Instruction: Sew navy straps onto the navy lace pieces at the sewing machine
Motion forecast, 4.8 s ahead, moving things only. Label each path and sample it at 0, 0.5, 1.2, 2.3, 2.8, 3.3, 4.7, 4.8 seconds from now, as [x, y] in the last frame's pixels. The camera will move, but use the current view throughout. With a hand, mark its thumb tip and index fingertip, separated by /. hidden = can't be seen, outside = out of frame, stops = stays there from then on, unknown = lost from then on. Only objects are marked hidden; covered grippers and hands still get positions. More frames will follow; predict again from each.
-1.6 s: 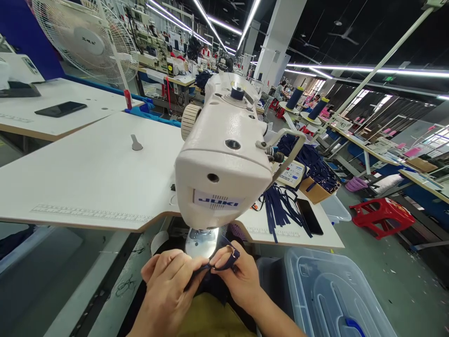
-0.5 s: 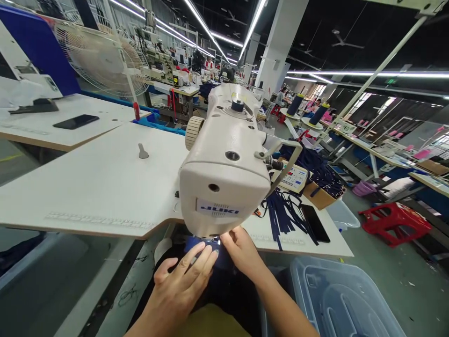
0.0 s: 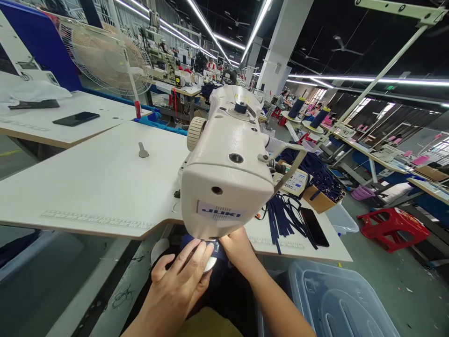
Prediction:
navy lace piece: [217, 262] [220, 261] [211, 254] [223, 280] [217, 278] [205, 287] [215, 266] [215, 265]
left hand: [209, 266]/[216, 249] [208, 262]/[217, 246] [207, 266]/[210, 249] [204, 296]/[210, 276] [204, 290]/[210, 282] unknown
right hand: [220, 230]/[214, 232] [219, 227]/[213, 229] [223, 238]/[219, 238] [233, 257]/[226, 262] [222, 257]/[220, 268] [211, 279]/[205, 279] [222, 234]/[223, 235] [222, 234]/[223, 236]

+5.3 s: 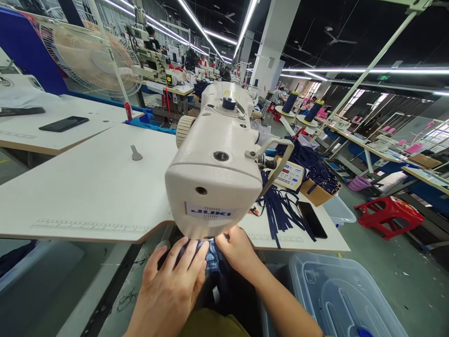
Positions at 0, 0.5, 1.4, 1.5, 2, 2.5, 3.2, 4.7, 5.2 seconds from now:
navy lace piece: [215, 264] [213, 266] [214, 267] [213, 275] [217, 274] [218, 275] [215, 273] hidden hidden
left hand: [200, 263]/[209, 242] [198, 264]/[205, 244] [197, 273]/[208, 248] [194, 278]/[213, 252] [202, 276]/[213, 253] [205, 275]/[213, 252] [191, 274]/[206, 251] unknown
right hand: [219, 234]/[219, 237] [219, 234]/[219, 237] [218, 237]/[219, 237] [217, 239]/[218, 238] [220, 234]/[219, 233] [220, 233]/[218, 232] [219, 233]/[218, 232] [279, 211]/[281, 210] [283, 200]/[283, 209]

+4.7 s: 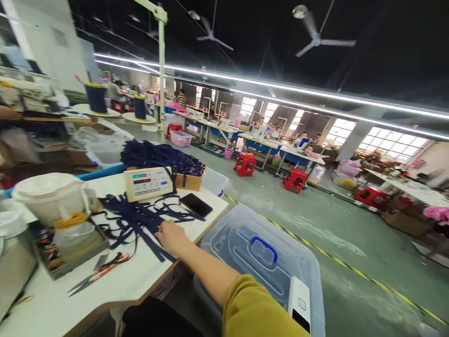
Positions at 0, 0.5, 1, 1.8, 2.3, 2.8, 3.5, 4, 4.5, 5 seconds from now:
navy strap with metal slider: [156, 232] [153, 240] outside outside outside outside hidden hidden hidden hidden
right hand: [158, 234]/[161, 230] [144, 225]/[151, 233] outside outside outside outside outside outside outside outside

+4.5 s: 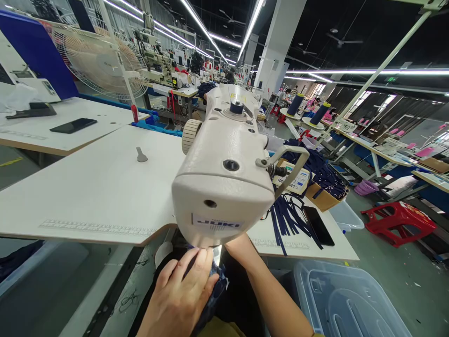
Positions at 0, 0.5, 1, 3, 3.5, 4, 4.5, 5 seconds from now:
navy lace piece: [217, 283] [216, 286] [219, 283] [210, 267] [202, 299] [213, 276] [217, 276] [220, 272]
left hand: [212, 273]/[214, 253] [212, 274]/[217, 255] [213, 271]/[219, 253] [217, 285]/[222, 263] [202, 296]/[194, 307] [207, 287]/[220, 268] [210, 273]/[220, 255] [208, 274]/[216, 255]
right hand: [216, 228]/[210, 228] [218, 226]/[213, 226] [218, 228]/[214, 221] [225, 280]/[220, 285] [212, 288]/[204, 279] [223, 258]/[216, 253] [223, 244]/[223, 242] [226, 245]/[225, 247]

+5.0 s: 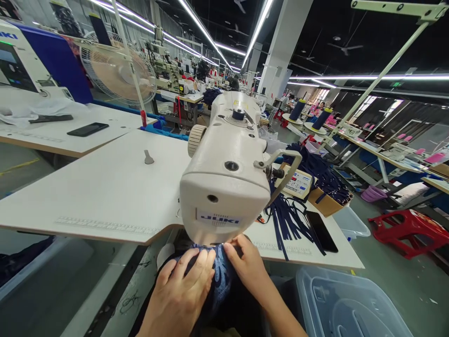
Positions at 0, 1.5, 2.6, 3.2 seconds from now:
navy lace piece: [220, 271] [212, 258] [206, 256] [204, 255]
left hand: [209, 272]/[217, 254] [187, 281]/[216, 264] [187, 277]/[209, 256] [188, 280]/[207, 258]
right hand: [227, 246]/[227, 248] [224, 255]/[220, 242] [223, 245]/[216, 250] [222, 245]/[217, 253]

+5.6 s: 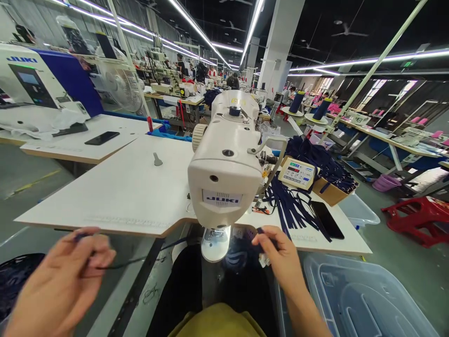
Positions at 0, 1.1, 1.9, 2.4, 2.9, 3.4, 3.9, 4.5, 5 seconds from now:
navy lace piece: [242, 255] [223, 282] [217, 293] [222, 292] [227, 286] [229, 288] [228, 287] [229, 285] [224, 271]
navy strap with metal slider: [151, 253] [222, 265] [218, 280] [221, 269] [227, 261] [239, 267] [246, 276] [245, 274] [234, 243]
right hand: [260, 237]/[257, 235] [227, 264]/[218, 261] [225, 279]/[222, 282] [226, 272]/[220, 277] [230, 264]/[225, 264] [228, 277]/[230, 274] [231, 277]/[236, 286] [230, 277]/[235, 280] [224, 252]/[226, 251]

